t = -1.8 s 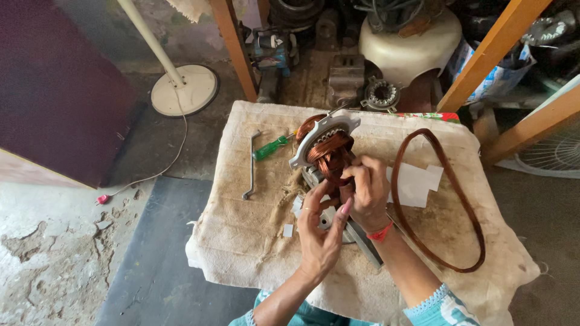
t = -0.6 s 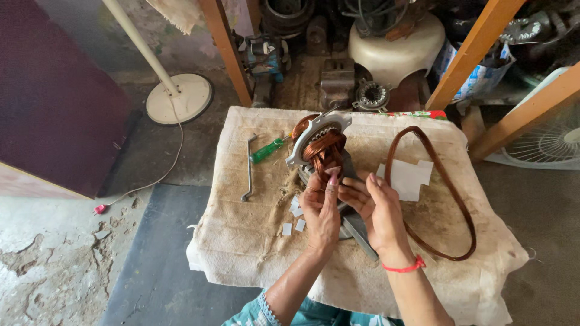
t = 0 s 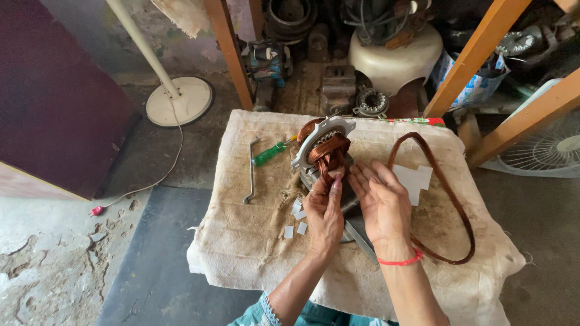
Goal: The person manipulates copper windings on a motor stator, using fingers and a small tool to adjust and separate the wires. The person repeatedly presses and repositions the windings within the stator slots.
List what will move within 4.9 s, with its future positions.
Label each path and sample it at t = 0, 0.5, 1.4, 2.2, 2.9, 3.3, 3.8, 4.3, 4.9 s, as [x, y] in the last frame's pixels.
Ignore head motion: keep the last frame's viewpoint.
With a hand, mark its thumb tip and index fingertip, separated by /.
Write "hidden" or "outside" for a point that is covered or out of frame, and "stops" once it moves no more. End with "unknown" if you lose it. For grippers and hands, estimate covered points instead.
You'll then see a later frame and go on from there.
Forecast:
left hand: [338, 180]/[341, 171] [340, 181]/[344, 172] [329, 211]/[316, 175] [306, 128]/[316, 115] [307, 131]/[318, 119] [304, 128]/[317, 116] [304, 134]/[316, 119] [309, 131]/[318, 119] [311, 135]/[315, 127]
right hand: [374, 180]/[371, 159] [361, 172]/[359, 159] [345, 151]/[343, 165] [341, 163]/[344, 157] [340, 166]/[344, 158] [337, 162]/[342, 155] [336, 162]/[338, 154] [334, 162]/[332, 155] [334, 171]/[331, 161]

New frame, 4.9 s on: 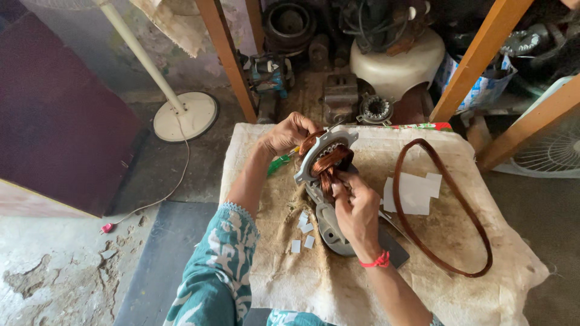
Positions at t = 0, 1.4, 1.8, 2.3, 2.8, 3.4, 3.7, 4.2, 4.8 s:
right hand: [337, 184]/[333, 174] [339, 177]/[345, 168] [336, 174]/[343, 164] [338, 173]/[341, 166] [340, 173]/[340, 167] [337, 188]/[332, 171] [347, 188]/[339, 170] [362, 174]/[340, 160] [345, 189]/[332, 174]

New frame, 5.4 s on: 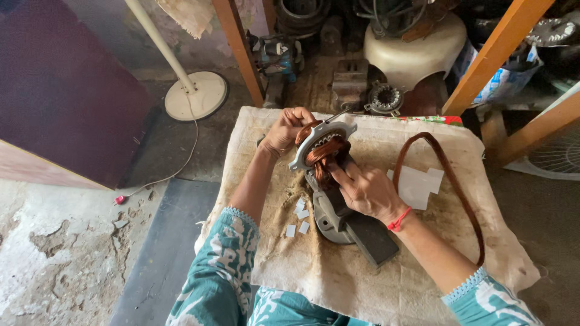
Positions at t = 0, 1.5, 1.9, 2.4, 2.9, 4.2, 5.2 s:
left hand: [313, 131]/[314, 124] [313, 140]/[316, 131] [315, 140]/[321, 134] [315, 132]/[314, 132] stops
right hand: [343, 180]/[332, 161] [347, 182]/[334, 167] [350, 177]/[333, 158] [339, 191]/[340, 166] [340, 190]/[341, 153] [333, 188]/[337, 155] [339, 194]/[351, 166]

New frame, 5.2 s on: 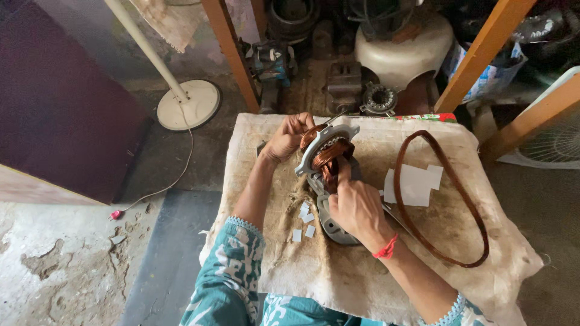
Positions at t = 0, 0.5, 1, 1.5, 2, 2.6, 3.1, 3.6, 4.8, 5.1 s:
right hand: [340, 194]/[350, 166] [331, 193]/[332, 173] [334, 189]/[331, 158] [342, 186]/[335, 149] [341, 187]/[345, 183] [338, 188]/[344, 178] [342, 184]/[340, 152] [343, 188]/[338, 158] [343, 184]/[337, 159] [341, 181]/[338, 156]

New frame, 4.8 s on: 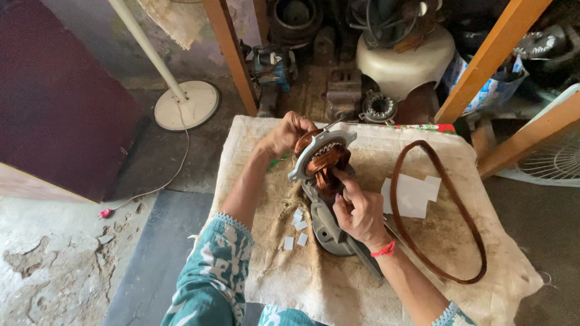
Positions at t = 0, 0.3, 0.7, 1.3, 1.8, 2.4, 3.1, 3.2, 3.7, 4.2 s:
left hand: [314, 149]/[314, 143] [317, 138]/[312, 136] [311, 149]/[315, 139] [317, 139]/[313, 140] [316, 143]/[310, 142] [316, 146]/[312, 142] [312, 143]/[310, 139] [306, 145]/[309, 141] [308, 146]/[304, 137] [314, 139]/[306, 140]
right hand: [340, 194]/[336, 167] [339, 191]/[337, 164] [336, 189]/[334, 164] [336, 187]/[329, 167] [332, 190]/[328, 168] [330, 188]/[327, 164] [339, 192]/[334, 174] [339, 194]/[332, 175] [337, 190]/[333, 166] [340, 186]/[331, 164]

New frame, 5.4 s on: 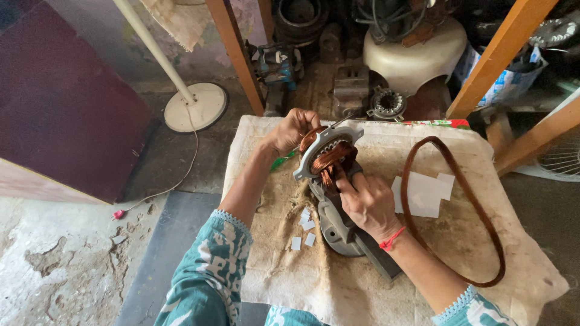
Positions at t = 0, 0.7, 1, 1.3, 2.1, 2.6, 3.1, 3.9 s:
left hand: [319, 145]/[318, 135] [317, 146]/[320, 137] [317, 144]/[325, 138] [321, 146]/[330, 141] [317, 143]/[320, 140] [318, 141]/[323, 142] [316, 139]/[326, 138] [312, 144]/[322, 144]
right hand: [347, 185]/[339, 175] [348, 187]/[342, 168] [345, 186]/[344, 167] [336, 199]/[343, 183] [343, 192]/[352, 157] [342, 189]/[345, 163] [345, 190]/[345, 167] [345, 191]/[344, 168]

